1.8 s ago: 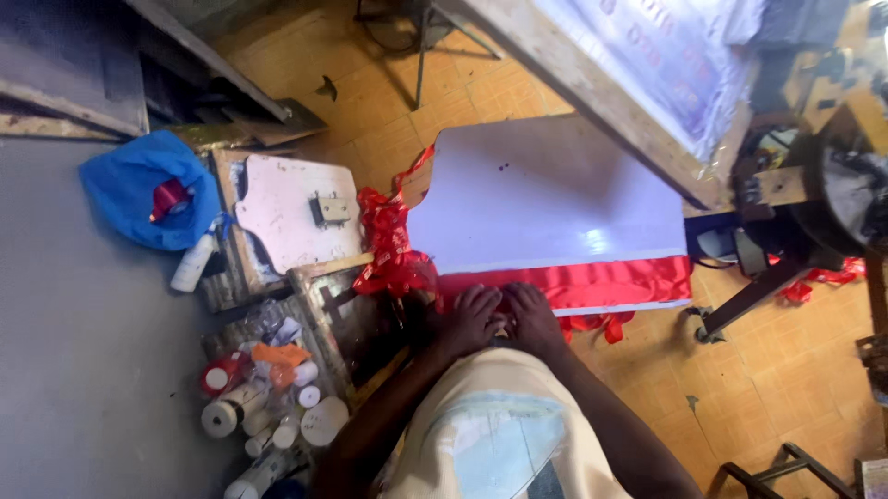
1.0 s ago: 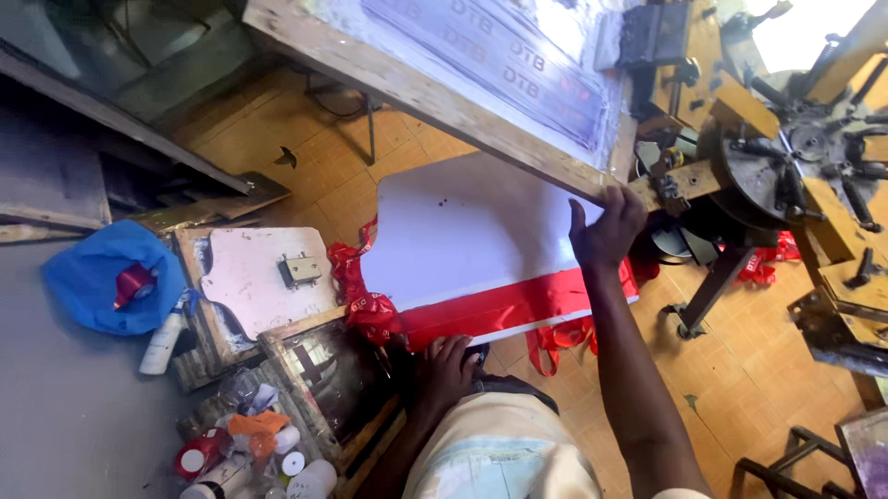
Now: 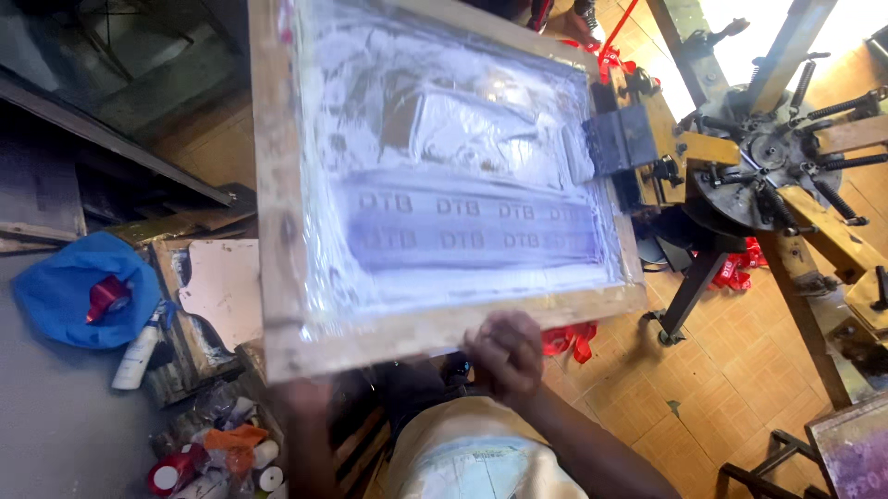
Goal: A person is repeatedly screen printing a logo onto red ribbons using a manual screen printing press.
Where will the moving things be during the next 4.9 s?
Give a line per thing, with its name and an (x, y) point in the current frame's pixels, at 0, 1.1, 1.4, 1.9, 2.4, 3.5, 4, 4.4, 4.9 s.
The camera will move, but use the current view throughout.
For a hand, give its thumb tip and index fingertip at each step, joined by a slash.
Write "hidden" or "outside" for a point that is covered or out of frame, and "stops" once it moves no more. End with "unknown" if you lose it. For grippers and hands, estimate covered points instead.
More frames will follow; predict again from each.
wooden printing screen: (451, 180) (460, 279) (470, 264) (465, 261) (463, 248) (451, 242) (444, 235) (449, 240) (462, 243)
dark-handled squeegee: (613, 143) (544, 223) (514, 179) (527, 209) (535, 232) (536, 268) (344, 294) (565, 276) (345, 303)
left hand: (310, 351)/(290, 356) (343, 388)/(345, 389) (363, 367)/(361, 358) (354, 352)/(359, 359) (371, 356)/(358, 337) (341, 325)/(335, 316) (332, 329)/(343, 340) (345, 337)/(354, 345) (355, 353)/(361, 343)
right hand: (471, 345)/(473, 342) (546, 195)/(560, 211) (517, 180)/(510, 175) (536, 217)/(523, 200) (545, 241)/(548, 233) (539, 273)/(554, 272) (377, 316)/(381, 302) (568, 288)/(580, 287) (371, 334)/(381, 320)

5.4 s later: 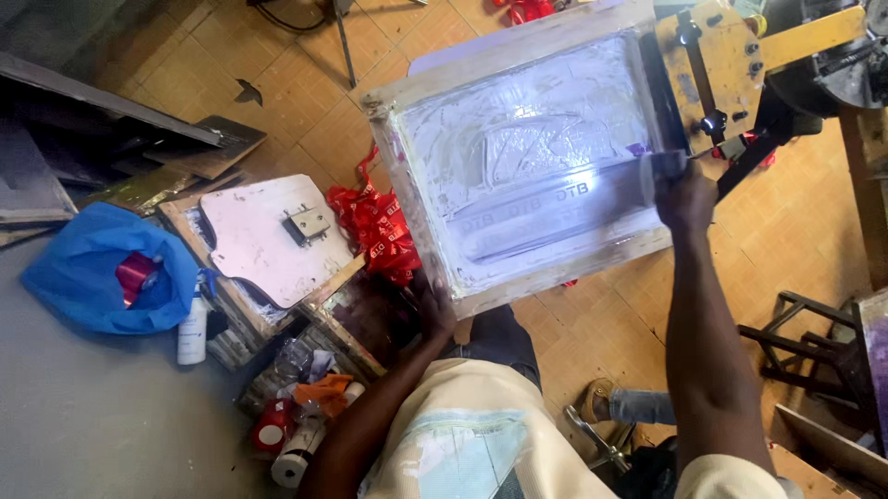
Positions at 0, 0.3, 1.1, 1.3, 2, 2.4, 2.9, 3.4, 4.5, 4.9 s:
wooden printing screen: (527, 155) (530, 157) (534, 158) (532, 160) (529, 164) (590, 160) (639, 139) (617, 26) stops
dark-handled squeegee: (663, 173) (633, 186) (444, 249) (571, 192) (661, 136) outside stops
red ribbon: hidden hidden hidden hidden hidden hidden (482, 263) (482, 263) (573, 219) (577, 219)
left hand: (437, 272)/(444, 282) (435, 276)/(443, 285) (454, 290)/(450, 298) (441, 282)/(448, 295) (436, 278)/(422, 275) (430, 297)/(450, 303) (467, 270)/(478, 277) (465, 266)/(472, 265) (465, 266)/(462, 265) (463, 263)/(459, 263)
right hand: (658, 178)/(675, 176) (634, 194)/(647, 194) (448, 242)/(456, 245) (575, 202)/(586, 196) (596, 158)/(614, 134) (483, 409)/(470, 396) (554, 397)/(557, 411) (576, 361)/(569, 356) (702, 178)/(704, 182) (702, 176)/(706, 184)

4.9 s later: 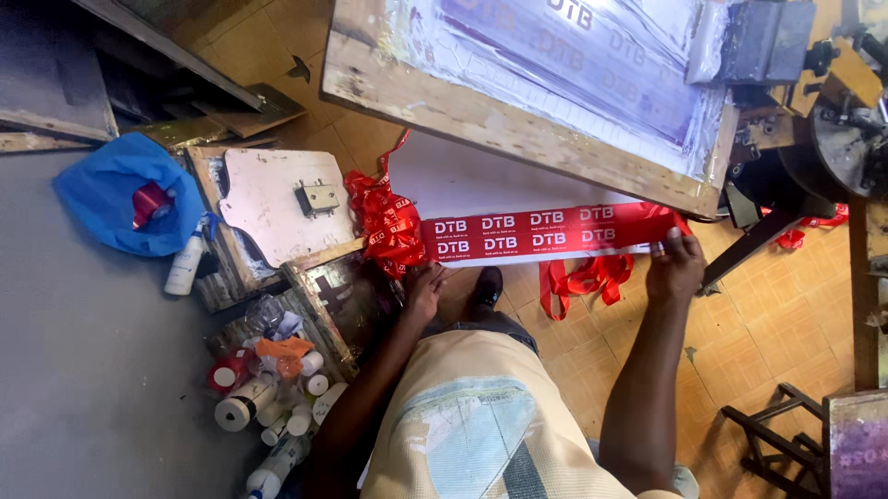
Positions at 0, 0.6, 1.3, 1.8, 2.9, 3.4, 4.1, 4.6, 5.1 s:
red ribbon: (548, 243) (535, 244) (507, 247) (478, 249) (476, 249) (469, 248) (470, 248) (472, 249) (477, 247)
left hand: (435, 260)/(433, 260) (442, 249)/(445, 253) (299, 265)/(297, 266) (274, 281)/(277, 278) (268, 274)/(267, 266) (261, 270)/(260, 268) (267, 269)/(265, 269) (270, 276)/(267, 275) (286, 265)/(276, 268)
right hand: (676, 227)/(679, 236) (609, 255)/(617, 239) (693, 248)/(708, 244) (672, 241)/(678, 243) (682, 253)/(684, 245) (670, 230)/(679, 246) (673, 234)/(679, 243) (680, 232)/(683, 242) (674, 237)/(697, 248)

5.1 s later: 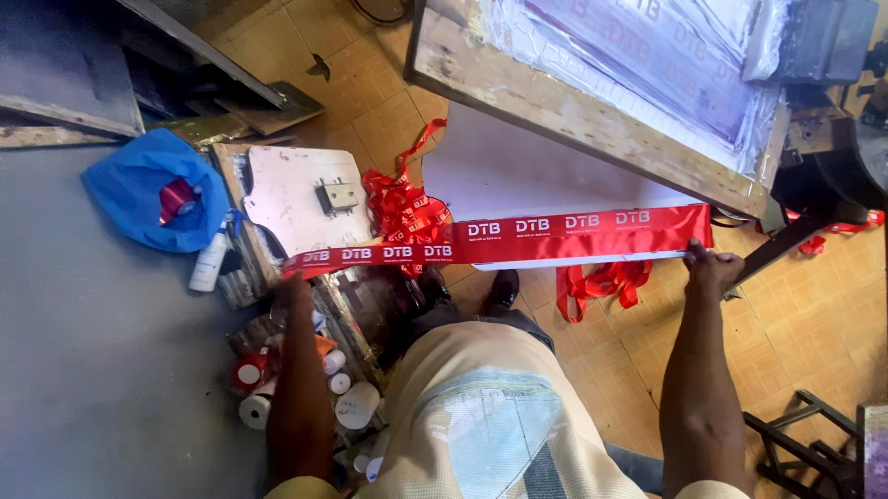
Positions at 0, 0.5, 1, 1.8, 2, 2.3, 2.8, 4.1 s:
red ribbon: (499, 251) (569, 246) stops
red ribbon: (576, 223) (576, 223) (567, 223) (571, 230) (573, 231) (582, 232) (580, 255) (499, 253)
left hand: (303, 264)/(293, 267) (496, 285)/(497, 257) (432, 218)/(435, 225) (452, 248)/(454, 254) (460, 255)/(451, 258) (457, 252)/(452, 260) (380, 254)/(372, 254) (286, 282)/(287, 278)
right hand: (697, 243)/(721, 255) (517, 278)/(518, 258) (688, 218)/(700, 221) (715, 217)/(715, 218) (717, 221)/(727, 226) (723, 235)/(725, 227) (793, 264)/(789, 246) (700, 249)/(696, 236)

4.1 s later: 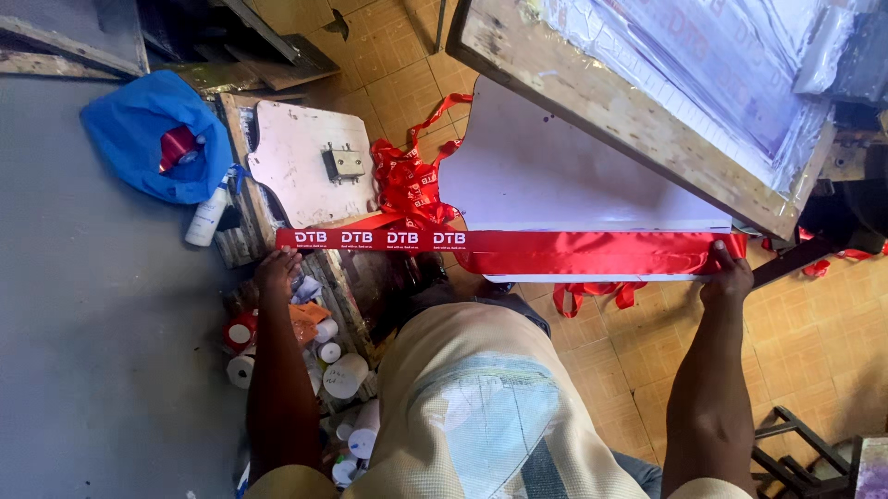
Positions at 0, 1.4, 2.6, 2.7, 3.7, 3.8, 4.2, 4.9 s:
wooden printing screen: (666, 55) (666, 55) outside outside (579, 195) (573, 188) (574, 192) (573, 183)
dark-handled squeegee: (849, 58) (849, 58) (849, 58) (849, 58) (713, 187) (714, 184) (652, 243) (632, 246)
red ribbon: (506, 243) (513, 240) (595, 258) (595, 258) hidden hidden hidden hidden
left hand: (287, 247)/(287, 243) (307, 247)/(305, 248) (463, 222)/(483, 234) (442, 196)/(477, 222) (426, 289)/(423, 295) (426, 287)/(424, 286) (429, 276)/(427, 290) (437, 261)/(425, 262)
right hand: (712, 262)/(710, 248) (707, 232)/(728, 254) (656, 175)/(664, 166) (657, 180)/(660, 172) (713, 184)/(739, 179) (718, 184)/(748, 184) (673, 244)/(675, 239) (635, 249)/(642, 248)

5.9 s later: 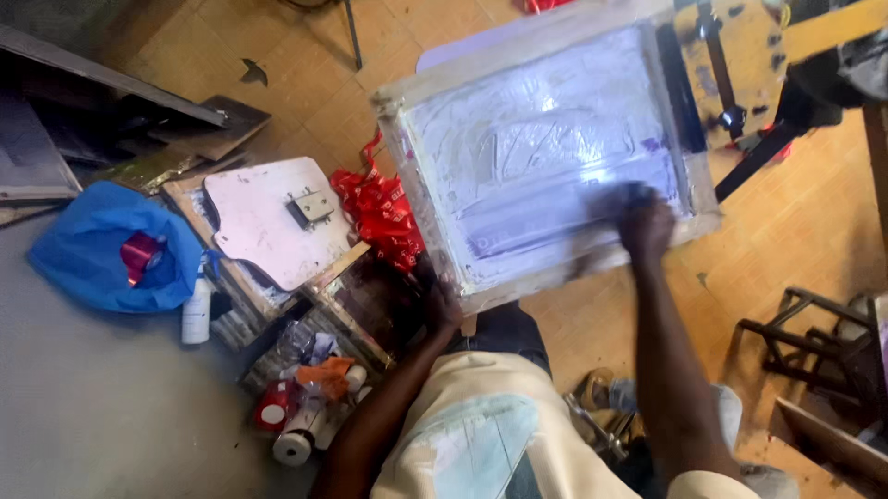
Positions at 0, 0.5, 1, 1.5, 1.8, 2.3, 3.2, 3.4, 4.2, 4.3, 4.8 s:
wooden printing screen: (544, 150) (548, 155) (539, 155) (533, 153) (532, 161) (534, 160) (679, 161) (752, 193) (625, 43) stops
dark-handled squeegee: (627, 204) (498, 239) (664, 182) (470, 236) (529, 212) (657, 106) (857, 62) (857, 62) (857, 62) (857, 62) hidden
red ribbon: (617, 254) (617, 254) (617, 254) (617, 254) (617, 254) (617, 254) (617, 254) (617, 254) (617, 254) (617, 254) (618, 221)
left hand: (443, 281)/(450, 289) (449, 286)/(447, 289) (443, 281)/(450, 292) (451, 283)/(453, 298) (449, 281)/(450, 296) (446, 282)/(453, 294) (445, 299)/(469, 310) (488, 284)/(491, 289) (483, 274)/(489, 272) (481, 273)/(478, 268) (472, 270)/(467, 268)
right hand: (626, 214)/(637, 210) (509, 262)/(517, 242) (655, 182)/(672, 181) (470, 258)/(478, 245) (516, 217)/(528, 207) (650, 103)/(667, 103) (498, 414)/(494, 388) (557, 444)/(556, 433) (562, 267)/(561, 264) (594, 232)/(595, 221) (711, 185)/(689, 200)

